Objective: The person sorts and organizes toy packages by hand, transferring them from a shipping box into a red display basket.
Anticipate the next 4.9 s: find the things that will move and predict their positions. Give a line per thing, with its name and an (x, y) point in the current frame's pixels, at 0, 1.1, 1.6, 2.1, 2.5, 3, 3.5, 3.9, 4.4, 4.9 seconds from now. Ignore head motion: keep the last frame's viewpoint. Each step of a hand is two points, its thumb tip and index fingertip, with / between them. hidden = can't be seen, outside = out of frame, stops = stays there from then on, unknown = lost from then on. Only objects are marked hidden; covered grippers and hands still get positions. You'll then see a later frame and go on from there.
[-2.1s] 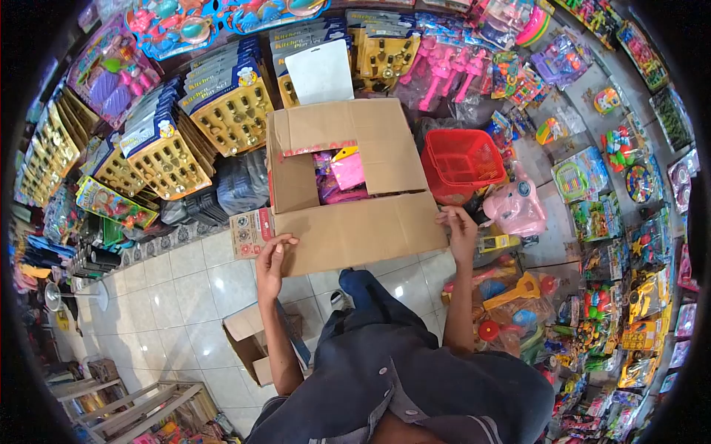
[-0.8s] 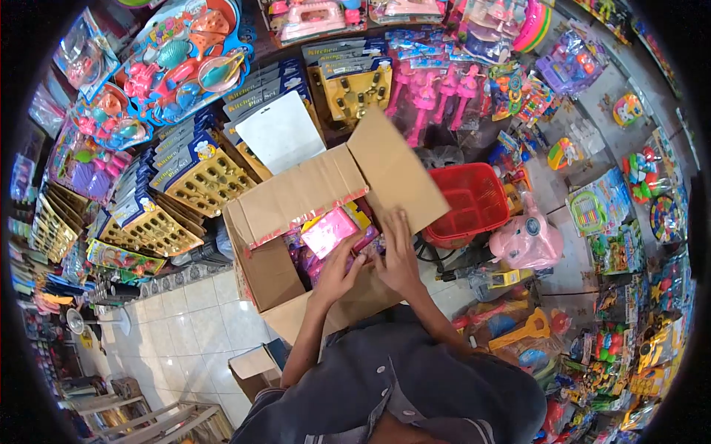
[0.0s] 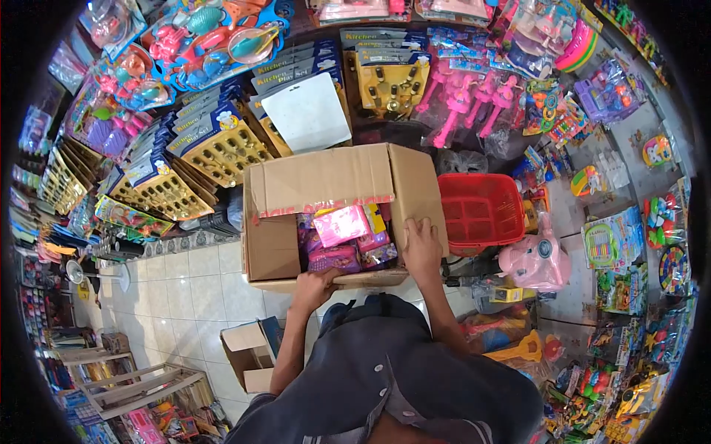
large cardboard shipping box: (342, 220) (328, 210) (325, 208) (325, 213) (314, 214) (297, 215) (305, 216) (322, 214) stops
left hand: (340, 287)/(339, 273) (290, 257)/(291, 251) (296, 265)/(298, 258) (275, 255)/(277, 246) (237, 249)/(234, 234) (238, 248)/(239, 238) (247, 247)/(242, 233) (277, 220)/(285, 203) (291, 228)/(296, 195) (292, 220)/(297, 199)
right hand: (409, 240)/(412, 225) (312, 178)/(322, 146) (304, 183)/(315, 153) (290, 212)/(300, 198) (290, 208)/(290, 210) (243, 230)/(245, 217) (344, 233)/(355, 225) (346, 208)/(340, 182) (342, 215)/(337, 201) (350, 207)/(345, 200)

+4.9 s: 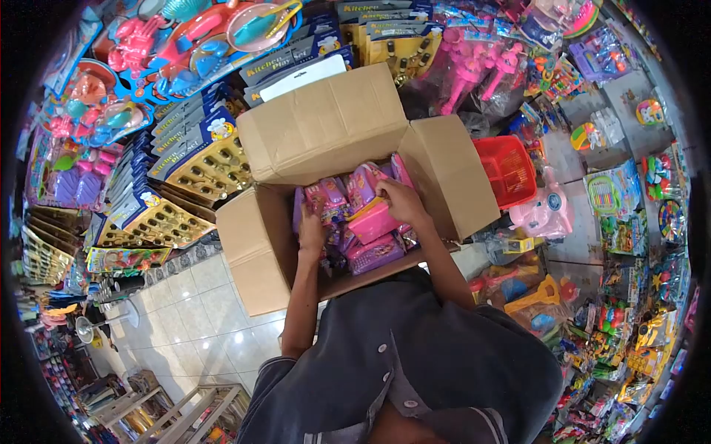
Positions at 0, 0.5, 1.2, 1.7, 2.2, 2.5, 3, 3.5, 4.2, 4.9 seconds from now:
pink toy package with yellow header: (373, 221) (374, 222) (384, 227) (398, 286) (490, 288) (539, 312) (550, 298) (565, 238) (534, 176) (500, 182)
pink toy package with yellow header: (325, 200) (323, 212) (327, 222) (344, 255) (424, 273) (486, 276) (500, 278) (526, 225) (475, 180) (464, 184)
left hand: (322, 222)/(323, 198) (314, 216)/(307, 209) (293, 213)/(299, 212) (309, 221)/(331, 223) (415, 239)/(428, 243) (497, 244)/(504, 254) (516, 261)/(513, 258) (537, 211)/(530, 200) (478, 169)/(469, 160) (465, 175)/(460, 159)
right hand: (388, 198)/(383, 192) (388, 206)/(385, 200) (399, 220)/(395, 220) (443, 274)/(433, 246) (497, 281)/(488, 268) (542, 296)/(533, 286) (550, 290)/(546, 281) (570, 239)/(564, 233) (537, 171)/(527, 169) (494, 172)/(497, 171)

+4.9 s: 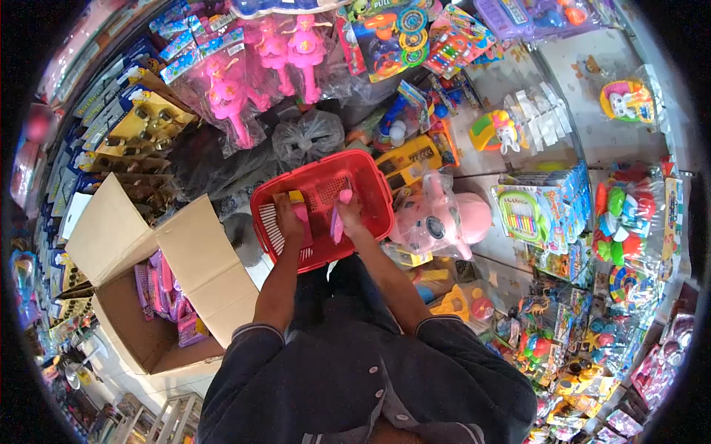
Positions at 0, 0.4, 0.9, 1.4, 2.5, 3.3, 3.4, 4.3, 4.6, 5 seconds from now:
pink toy package with yellow header: (339, 216) (321, 211) (325, 211) (324, 214) (292, 211) (294, 222) (294, 222) (294, 222) (294, 222) hidden
pink toy package with yellow header: (300, 219) (295, 217) (300, 218) (299, 218) (283, 215) hidden hidden hidden hidden hidden
left hand: (294, 212)/(283, 194) (301, 224)/(289, 205) (305, 226)/(291, 203) (305, 224)/(294, 199) (288, 226)/(272, 223) (312, 222)/(306, 216) (325, 224)/(327, 218) (194, 361)/(200, 356) (146, 351)/(152, 344) (143, 314)/(134, 301)
right hand: (336, 200)/(346, 194) (313, 213)/(331, 201) (330, 211)/(336, 189) (328, 213)/(335, 194) (299, 214)/(309, 200) (327, 228)/(329, 213) (338, 242)/(341, 226) (294, 373)/(295, 353) (221, 364)/(216, 344) (149, 312)/(157, 292)

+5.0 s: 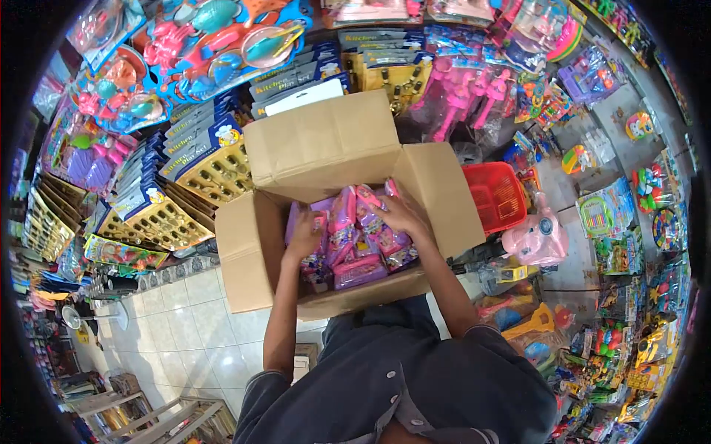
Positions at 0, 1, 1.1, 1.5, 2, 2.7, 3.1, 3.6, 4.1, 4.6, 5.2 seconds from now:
pink toy package with yellow header: (342, 222) (338, 213) (337, 217) (331, 206) (327, 209) (326, 212) (325, 221) (388, 228) (484, 240) (530, 264) (520, 206)
purple toy package with yellow header: hidden hidden hidden (362, 218) (362, 222) (377, 203) (390, 229) (400, 260) (488, 269) (530, 282) (526, 223)
left hand: (324, 227)/(319, 211) (313, 203)/(322, 207) (309, 205)/(319, 208) (330, 204)/(318, 200) (332, 212)/(320, 207) (310, 205)/(304, 196) (307, 208)/(308, 198) (396, 252)/(380, 217) (498, 266)/(484, 232) (546, 274)/(538, 255) (529, 210)/(515, 198)
right hand: (369, 207)/(376, 198) (394, 194)/(386, 191) (392, 196)/(384, 193) (377, 212)/(368, 199) (372, 225)/(365, 211) (405, 184)/(404, 185) (432, 195)/(420, 198) (456, 236)/(433, 235) (525, 266)/(505, 253) (548, 290)/(538, 282) (545, 223)/(535, 223)

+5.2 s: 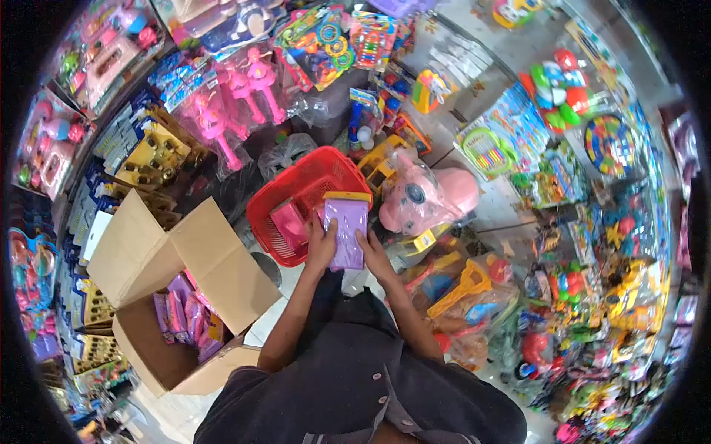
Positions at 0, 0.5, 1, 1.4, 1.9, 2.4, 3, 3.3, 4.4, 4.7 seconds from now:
purple toy package with yellow header: (345, 231) (317, 212) (311, 202) stops
left hand: (334, 220)/(316, 209) (306, 206)/(298, 198) (294, 204)/(279, 193) (302, 220)/(281, 207) (313, 207)/(308, 199) (339, 209)/(345, 204) (295, 297)/(303, 291) (213, 313)/(220, 306) (202, 337)/(190, 317) (195, 327)/(184, 316)
right hand: (358, 232)/(359, 225) (317, 206)/(321, 206) (316, 204)/(320, 194) (313, 211)/(319, 193) (335, 198)/(333, 191) (384, 226)/(380, 220) (357, 305)/(352, 296) (296, 308)/(290, 300) (221, 333)/(206, 315) (211, 340)/(204, 329)

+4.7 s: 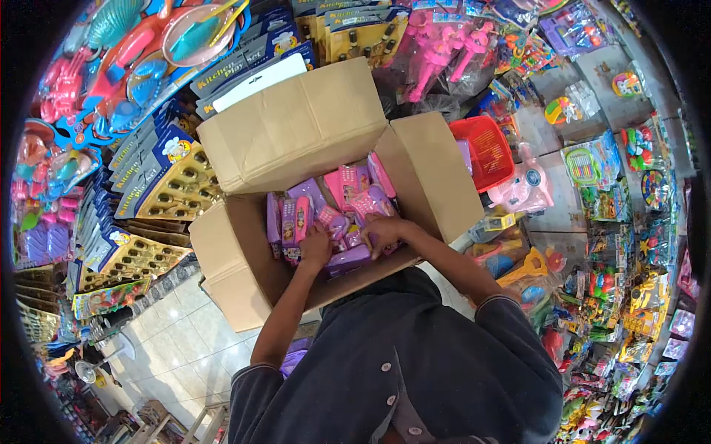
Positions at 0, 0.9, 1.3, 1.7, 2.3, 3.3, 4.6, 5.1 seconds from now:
pink toy package with yellow header: (333, 222) (345, 209) (359, 203) (370, 221) (409, 242) (542, 270) (475, 161) (482, 154)
purple toy package with yellow header: (350, 258) (371, 216) (384, 217) (391, 249) (429, 291) (531, 304) (531, 190) (530, 186)
left hand: (333, 242)/(319, 227) (331, 209)/(335, 211) (349, 227)/(340, 191) (350, 248)/(363, 221) (397, 274)/(386, 232) (545, 267)/(541, 251) (468, 151)/(463, 153) (480, 153)/(471, 157)
right hand: (379, 255)/(368, 242) (372, 175)/(379, 171) (383, 171)/(360, 178) (394, 194)/(364, 195) (455, 242)/(431, 233) (561, 280)/(548, 271) (546, 172)/(541, 169) (540, 167)/(536, 165)

